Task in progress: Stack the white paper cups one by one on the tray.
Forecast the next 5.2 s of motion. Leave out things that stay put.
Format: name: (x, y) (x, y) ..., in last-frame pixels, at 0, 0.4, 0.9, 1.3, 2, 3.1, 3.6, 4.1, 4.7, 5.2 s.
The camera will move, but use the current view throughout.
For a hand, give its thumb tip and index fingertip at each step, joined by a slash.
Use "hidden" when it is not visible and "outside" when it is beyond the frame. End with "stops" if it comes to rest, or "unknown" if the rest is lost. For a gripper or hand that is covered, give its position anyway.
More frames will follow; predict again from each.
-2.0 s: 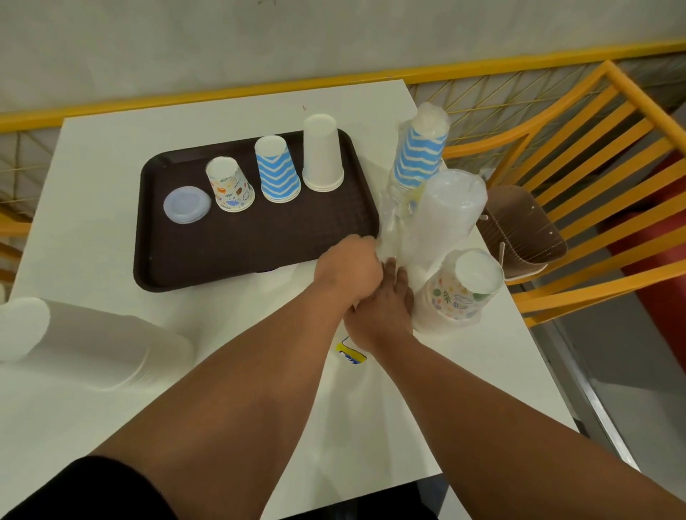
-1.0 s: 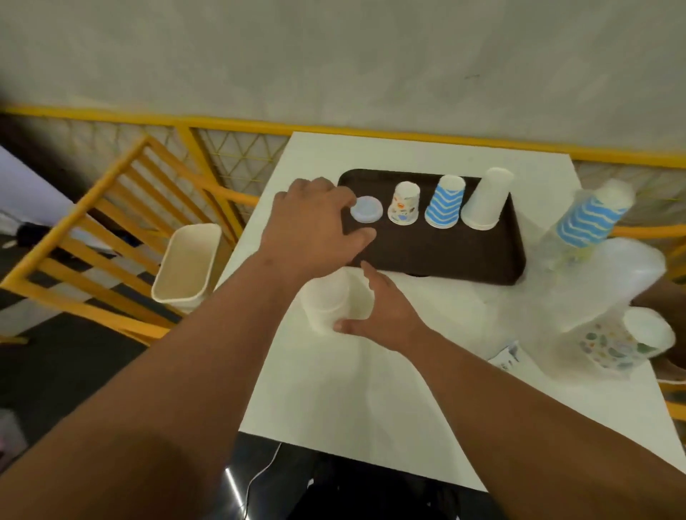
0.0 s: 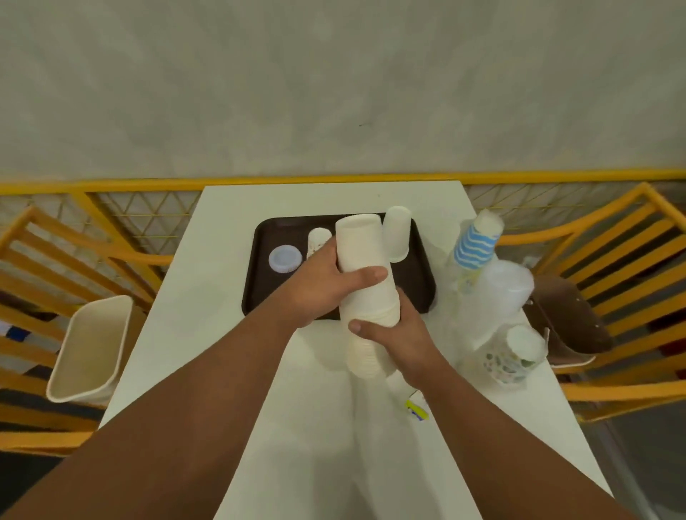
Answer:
stack of white paper cups: (367, 295) (386, 276) (393, 281) (405, 277) (393, 263) (399, 265) (404, 273) (413, 284) (403, 267) (404, 285)
white paper cup: hidden hidden (389, 169) (396, 220) (403, 197) (403, 197) hidden hidden hidden hidden
left hand: (386, 270)/(369, 237) (404, 236)/(377, 228) (402, 167)/(376, 143) (412, 228)/(397, 190) (410, 213)/(385, 198) (428, 235)/(410, 220) (423, 198)/(398, 194) (423, 213)/(398, 185) (424, 229)/(411, 220) (424, 205)/(398, 198)
right hand: (346, 330)/(367, 290) (368, 296)/(394, 269) (373, 286)/(397, 274) (386, 284)/(409, 273) (375, 275)/(401, 255) (386, 271)/(394, 265) (387, 273)/(412, 261) (402, 283)/(411, 282) (391, 277)/(396, 269) (388, 286)/(410, 276)

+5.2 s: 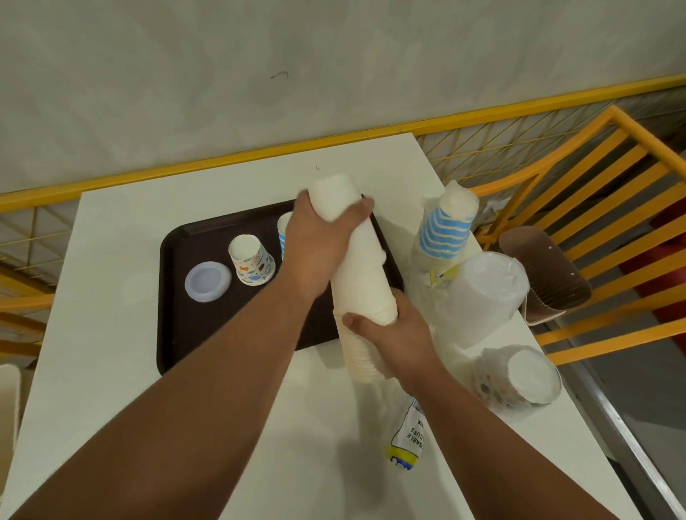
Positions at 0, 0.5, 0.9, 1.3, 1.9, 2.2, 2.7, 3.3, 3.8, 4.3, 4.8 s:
stack of white paper cups: (364, 306) (372, 310) (362, 292) (359, 281) (375, 309) (368, 299) (359, 295) (376, 306) (370, 283) (364, 293) (379, 298)
white paper cup: (346, 223) (348, 188) (344, 190) (344, 190) hidden hidden hidden hidden hidden hidden hidden
white paper cup: hidden hidden hidden hidden hidden hidden (349, 246) (346, 174) (342, 188) hidden hidden
left hand: (371, 197)/(334, 188) (375, 191)/(336, 155) (391, 247)/(364, 224) (380, 232)/(354, 221) (376, 186)/(332, 152) (376, 211)/(348, 192) (370, 218)/(330, 201) (374, 177)/(331, 137) (387, 250)/(381, 238) (373, 189)/(337, 175) (373, 189)/(333, 151)
right hand: (342, 316)/(370, 289) (354, 328)/(376, 300) (355, 311)/(358, 294) (340, 303)/(364, 279) (372, 329)/(371, 308) (372, 317)/(353, 306) (344, 316)/(357, 288) (365, 327)/(377, 300) (361, 310)/(352, 294) (343, 312)/(363, 292) (366, 321)/(366, 302)

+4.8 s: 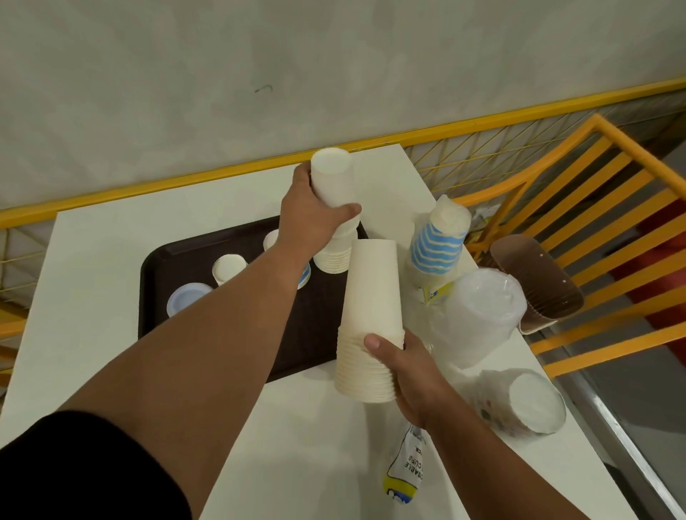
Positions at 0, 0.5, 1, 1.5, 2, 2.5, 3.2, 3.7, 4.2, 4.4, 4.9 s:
stack of white paper cups: (371, 319) (352, 311) (362, 320) (366, 326) (348, 308) (362, 325) (360, 310) (362, 310) (365, 322) (367, 323) (350, 296)
white paper cup: hidden hidden (323, 163) (335, 208) (331, 204) (331, 204) hidden hidden hidden hidden hidden
white paper cup: hidden hidden hidden hidden hidden (329, 147) (332, 195) (332, 195) hidden hidden hidden
white paper cup: hidden hidden hidden hidden hidden hidden hidden (345, 254) (342, 183) (340, 213) (340, 213)
left hand: (362, 205)/(319, 167) (379, 266)/(360, 246) (356, 152)/(299, 119) (364, 212)/(307, 171) (368, 263)/(351, 251) (364, 152)/(309, 112) (367, 203)/(330, 191) (367, 219)/(325, 210) (362, 187)/(317, 149) (364, 201)/(309, 163) (359, 241)/(333, 232)
right hand: (359, 347)/(358, 323) (340, 349)/(340, 315) (345, 350)/(365, 321) (349, 359)/(369, 323) (327, 353)/(343, 317) (342, 363)/(364, 328) (344, 352)/(356, 318) (334, 333)/(370, 305) (347, 357)/(371, 321) (348, 358)/(369, 323) (329, 342)/(357, 312)

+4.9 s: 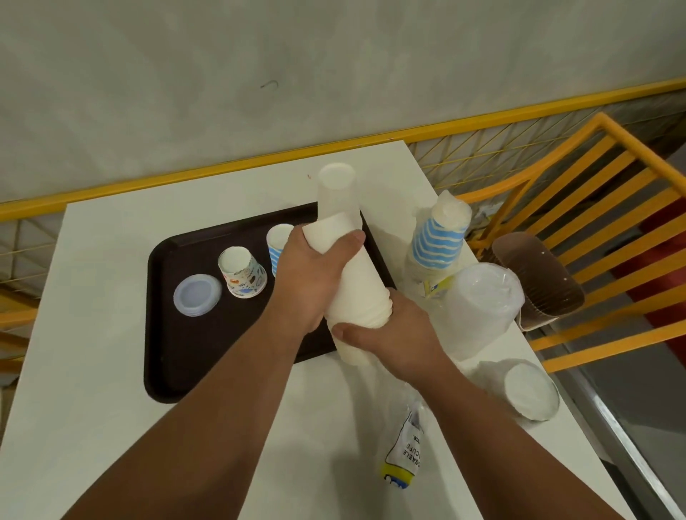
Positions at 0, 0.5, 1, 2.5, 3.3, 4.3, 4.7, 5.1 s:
stack of white paper cups: (352, 287) (364, 312) (365, 296) (362, 298) (367, 307) (353, 273) (367, 286) (359, 294)
white paper cup: hidden (346, 145) (347, 195) (347, 195) (347, 195) hidden hidden hidden
white paper cup: hidden hidden hidden hidden (337, 119) (344, 196) (344, 196) hidden
white paper cup: hidden hidden hidden hidden hidden hidden (301, 139) (342, 185)
left hand: (361, 234)/(336, 225) (371, 141)/(324, 107) (353, 184)/(315, 174) (374, 230)/(347, 212) (363, 123)/(303, 77) (343, 217)/(315, 215) (329, 128)/(257, 95) (370, 192)/(326, 139)
right hand: (331, 332)/(359, 303) (344, 345)/(372, 315) (348, 330)/(364, 304) (344, 336)/(364, 304) (345, 345)/(381, 311) (350, 304)/(379, 270) (364, 315)/(396, 282) (356, 323)/(385, 286)

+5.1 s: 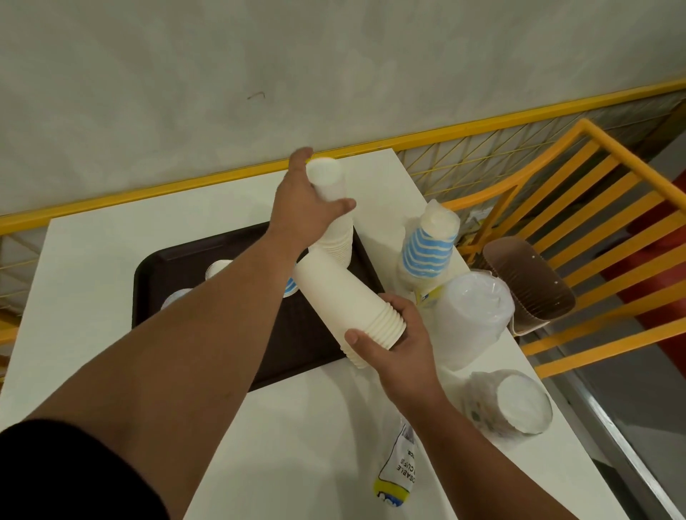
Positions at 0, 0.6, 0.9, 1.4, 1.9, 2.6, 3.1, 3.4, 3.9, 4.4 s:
stack of white paper cups: (348, 307) (326, 289) (338, 309) (334, 317) (320, 295) (336, 296) (328, 307) (331, 306) (317, 287) (314, 276)
white paper cup: hidden hidden (268, 205) (326, 194) (314, 211) (314, 211) (314, 211) hidden hidden hidden
white paper cup: hidden hidden hidden hidden hidden (288, 266) (319, 144) (323, 200) (312, 205) (312, 205)
left hand: (358, 202)/(312, 151) (310, 239)/(290, 232) (297, 180)/(236, 152) (356, 196)/(311, 149) (297, 242)/(266, 230) (289, 218)/(263, 222) (343, 148)/(312, 113) (338, 176)/(322, 162) (299, 237)/(279, 236) (298, 229)/(273, 231)
right hand: (345, 337)/(375, 297) (325, 322)/(360, 287) (336, 339)/(371, 303) (341, 347)/(367, 310) (333, 311)/(343, 288) (323, 318)/(359, 282) (327, 338)/(360, 305) (331, 331)/(364, 299) (326, 316)/(353, 284) (342, 300)/(359, 291)

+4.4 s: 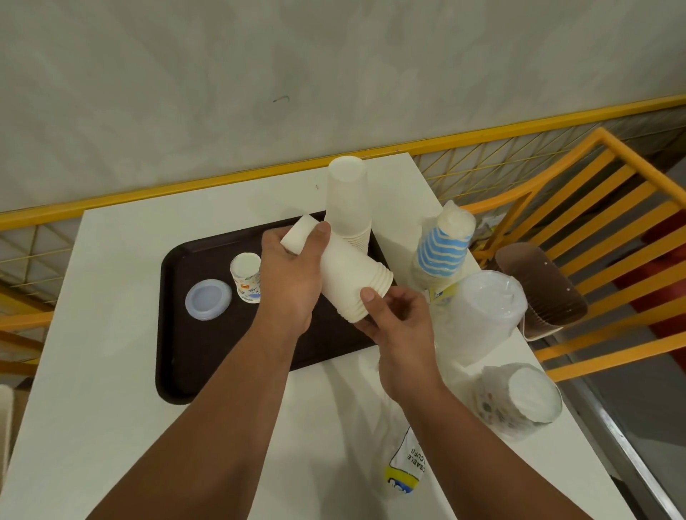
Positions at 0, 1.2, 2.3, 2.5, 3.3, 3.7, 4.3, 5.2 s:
stack of white paper cups: (337, 268) (376, 278) (355, 308) (358, 315) (353, 286) (361, 292) (356, 289) (330, 138)
white paper cup: hidden (327, 227) (330, 136) (350, 169) (349, 198) (349, 198) hidden hidden
white paper cup: hidden hidden hidden hidden (334, 268) (334, 138) (349, 191) (349, 209)
left hand: (323, 223)/(298, 225) (331, 209)/(301, 206) (357, 149)/(304, 104) (370, 173)/(325, 129) (333, 239)/(305, 230) (354, 144)/(314, 106) (354, 178)/(327, 148) (356, 157)/(305, 109)
right hand: (363, 290)/(378, 284) (385, 281)/(385, 263) (372, 332)/(372, 305) (377, 339)/(377, 310) (365, 294)/(368, 275) (376, 302)/(380, 286) (381, 308)/(378, 289) (335, 337)/(347, 310)

